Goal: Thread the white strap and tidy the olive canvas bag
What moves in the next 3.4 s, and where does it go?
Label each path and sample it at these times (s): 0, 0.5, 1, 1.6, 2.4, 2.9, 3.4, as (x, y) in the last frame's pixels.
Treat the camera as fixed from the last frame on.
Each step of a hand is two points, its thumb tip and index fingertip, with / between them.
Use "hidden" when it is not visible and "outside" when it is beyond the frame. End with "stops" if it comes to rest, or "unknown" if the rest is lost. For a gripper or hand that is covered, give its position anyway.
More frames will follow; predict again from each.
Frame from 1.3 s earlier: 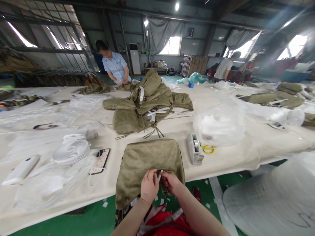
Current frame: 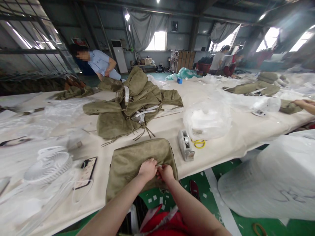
left hand: (156, 167)/(156, 167) (157, 166)/(156, 165) (156, 164)/(157, 159) (156, 168)/(154, 159) (135, 175)/(136, 164) (135, 175)/(136, 164) (126, 171)/(127, 163)
right hand: (158, 166)/(157, 170) (166, 168)/(166, 168) (166, 168)/(165, 170) (165, 170)/(165, 170) (153, 169)/(154, 163) (157, 168)/(156, 163) (171, 164)/(175, 159)

